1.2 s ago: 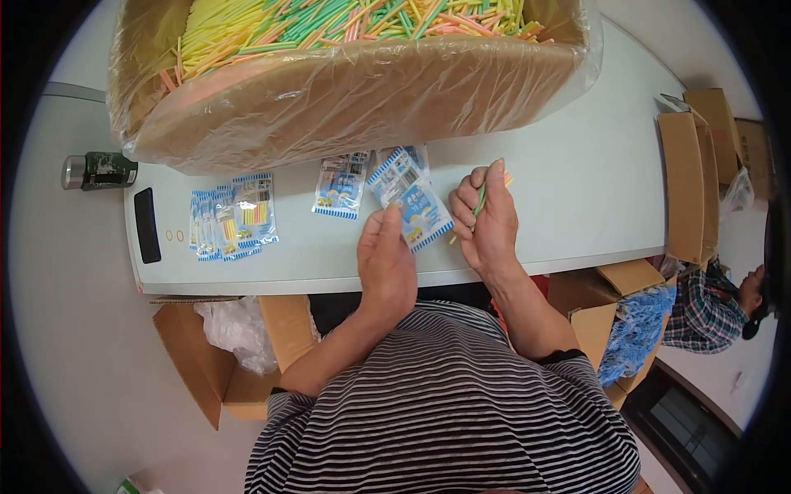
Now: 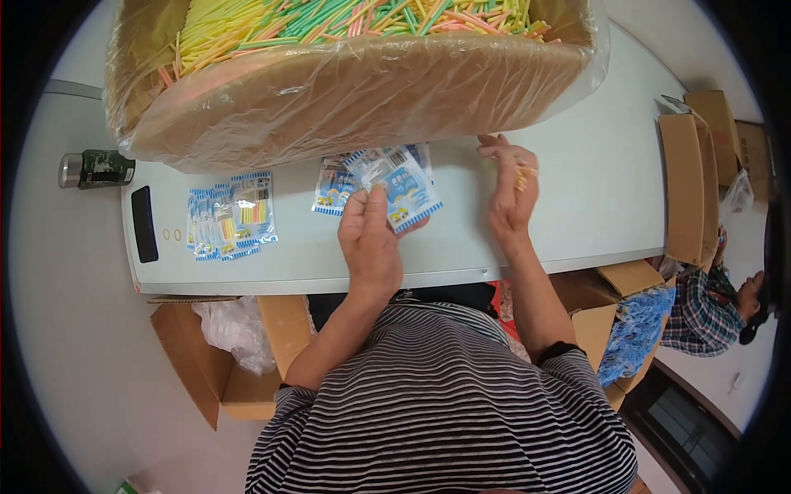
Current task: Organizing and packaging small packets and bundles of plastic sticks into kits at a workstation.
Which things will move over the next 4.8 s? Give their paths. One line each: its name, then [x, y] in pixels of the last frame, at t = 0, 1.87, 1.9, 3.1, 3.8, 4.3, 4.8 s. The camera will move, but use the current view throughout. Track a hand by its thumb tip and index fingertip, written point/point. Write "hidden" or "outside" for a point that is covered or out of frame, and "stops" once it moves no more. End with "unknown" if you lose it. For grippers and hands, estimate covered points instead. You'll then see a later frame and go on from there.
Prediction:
blue and white plastic packet: [398, 189] [437, 256] [436, 255] [409, 240] [378, 238] [260, 196] [261, 205]
bundle of multicolored sticks: [520, 179] [470, 205] [470, 206] hidden hidden hidden hidden
left hand: [374, 189]/[390, 184] [436, 245]/[444, 246] [437, 245]/[443, 246] [422, 244]/[423, 235] [368, 246]/[353, 231] [314, 195]/[284, 177] [349, 183]/[329, 181]
right hand: [503, 155]/[490, 153] [490, 180]/[464, 193] [487, 182]/[462, 195] [413, 215]/[392, 188] [406, 239]/[400, 228] [472, 203]/[458, 194] outside

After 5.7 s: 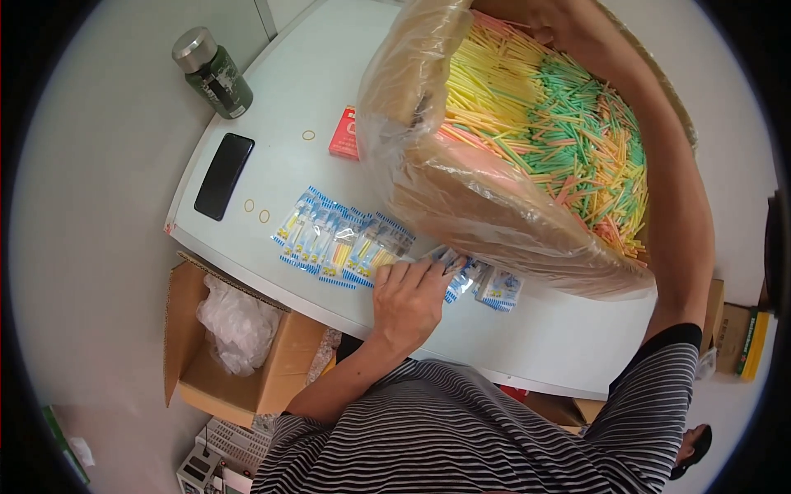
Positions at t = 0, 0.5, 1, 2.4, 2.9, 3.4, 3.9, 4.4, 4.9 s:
blue and white plastic packet: [450, 267] [444, 281] [447, 281] [491, 351] [489, 336] [478, 332] [389, 244] [389, 261] [389, 261]
bundle of yellow and orange sticks: hidden [577, 332] [551, 301] [554, 320] [527, 324] [486, 330] hidden hidden hidden
left hand: [444, 279]/[440, 266] [435, 275]/[440, 273] [440, 267]/[441, 270] [489, 340]/[476, 351] [489, 333]/[490, 326] [478, 328]/[476, 312] [393, 252]/[384, 237] [441, 275]/[429, 265] [447, 276]/[441, 272]
right hand: outside/[528, 12] [587, 331]/[569, 331] [547, 298]/[543, 292] [573, 314]/[565, 303] [538, 313]/[516, 316] [523, 310]/[487, 296] [516, 313]/[513, 306] [627, 212]/[632, 197] [475, 48]/[475, 29]

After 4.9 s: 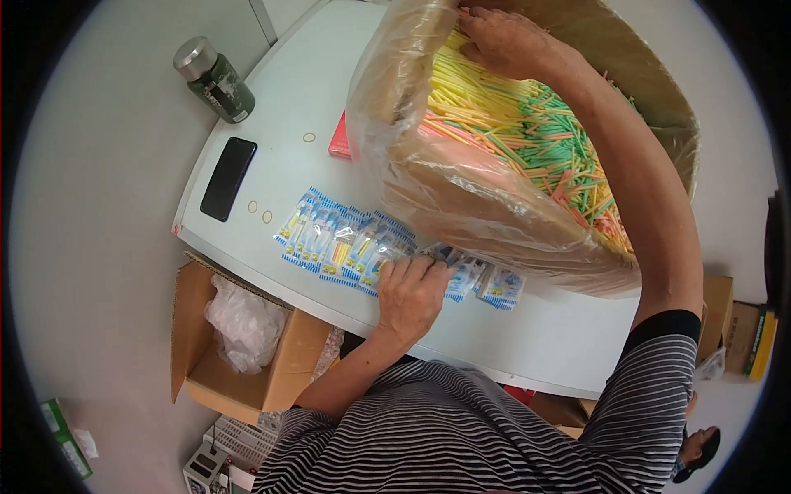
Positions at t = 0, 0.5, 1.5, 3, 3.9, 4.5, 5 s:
blue and white plastic packet: [459, 274] [438, 280] [483, 290] [492, 342] [482, 333] [406, 243] [391, 261]
bundle of yellow sticks: hidden [538, 2] [557, 303] [535, 326] [491, 331] hidden hidden
left hand: [449, 274]/[442, 269] [439, 289]/[436, 280] [466, 281]/[470, 282] [495, 343]/[493, 340] [483, 334]/[486, 323] [428, 253]/[418, 232] [459, 262]/[452, 251]
right hand: [469, 45]/[470, 27] [537, 11]/[533, 8] [548, 299]/[546, 291] [537, 322]/[523, 318] [526, 321]/[510, 301] [516, 321]/[514, 312] [632, 252]/[634, 238]

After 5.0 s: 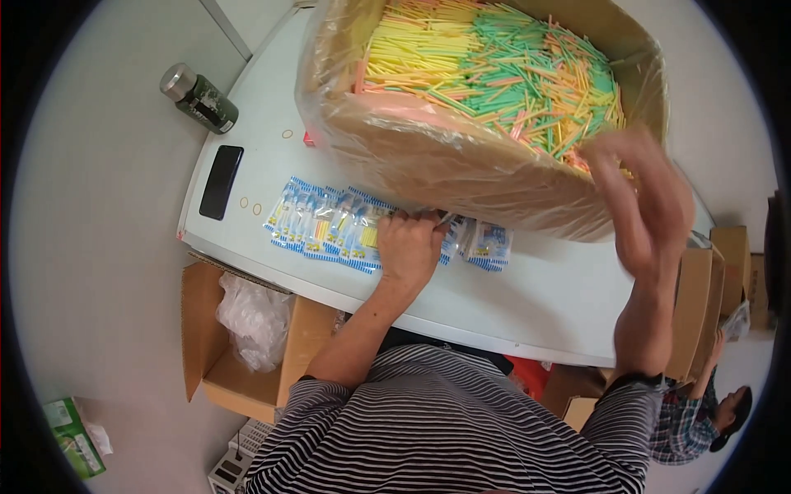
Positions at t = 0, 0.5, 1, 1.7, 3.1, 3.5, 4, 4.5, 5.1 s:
blue and white plastic packet: [452, 237] [438, 233] [407, 233] [437, 238] [489, 306] [489, 297] [483, 301] [479, 289] [433, 279]
bundle of yellow sticks: hidden hidden outside [564, 267] [531, 271] [524, 267] [502, 272] [477, 286] [437, 275]
left hand: [443, 229]/[434, 219] [440, 233]/[431, 227] [424, 249]/[422, 235] [432, 233]/[431, 244] [477, 295]/[480, 292] [477, 290]/[480, 279] [477, 292]/[479, 274] [472, 283]/[474, 266] [429, 287]/[430, 270]
right hand: [591, 163]/[589, 147] [399, 31]/[398, 14] outside [563, 260]/[549, 257] [534, 270]/[521, 264] [526, 264]/[511, 259] [504, 269]/[482, 265] [531, 258]/[503, 249] [455, 285]/[454, 272]

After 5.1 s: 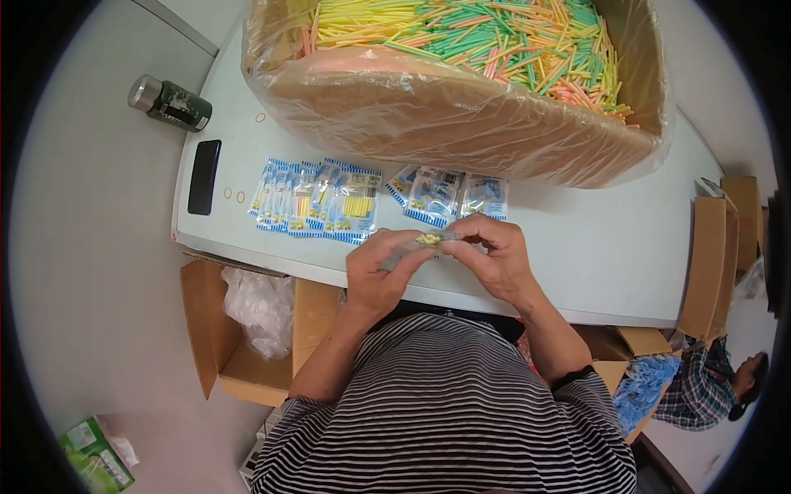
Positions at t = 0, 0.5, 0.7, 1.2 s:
blue and white plastic packet: [420, 245] [349, 204] stops
left hand: [421, 253]/[419, 235] [418, 196]/[396, 178] [430, 191]/[413, 182] [426, 189]/[416, 190]
right hand: [448, 248]/[445, 234] [510, 235]/[508, 229] [571, 225]/[568, 217] outside

